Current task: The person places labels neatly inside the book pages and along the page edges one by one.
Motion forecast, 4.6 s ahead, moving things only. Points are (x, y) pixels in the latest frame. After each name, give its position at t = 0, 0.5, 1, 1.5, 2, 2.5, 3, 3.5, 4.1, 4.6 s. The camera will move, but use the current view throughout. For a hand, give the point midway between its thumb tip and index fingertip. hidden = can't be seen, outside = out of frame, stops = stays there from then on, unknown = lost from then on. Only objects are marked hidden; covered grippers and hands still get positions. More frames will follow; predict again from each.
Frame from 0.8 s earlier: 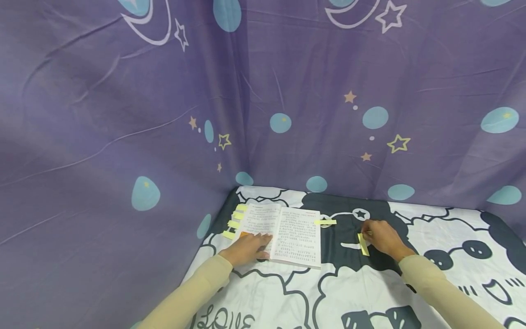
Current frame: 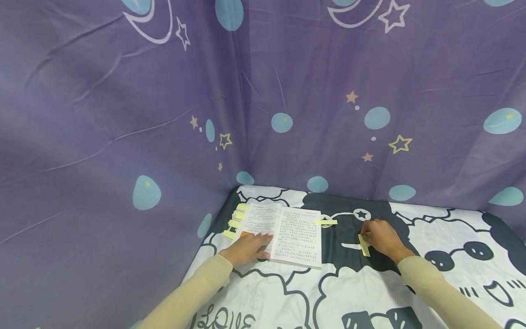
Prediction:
yellow sticky label: hidden (363, 243) (362, 239) (350, 229) (328, 227) (322, 230) (316, 233) (315, 233) (320, 234) (325, 234)
right hand: (358, 236) (359, 234) (356, 232) (341, 231) (325, 229) (315, 228) (311, 232) (311, 234) (313, 237) (321, 243)

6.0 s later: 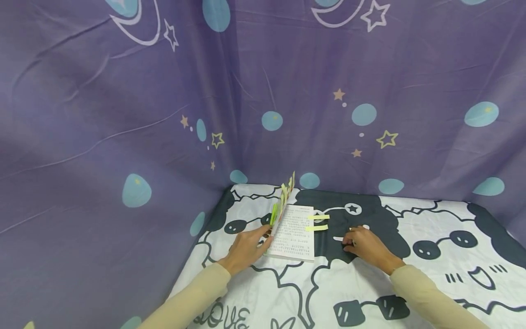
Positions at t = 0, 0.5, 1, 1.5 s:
left hand: (267, 234) (281, 240) (287, 249) unknown

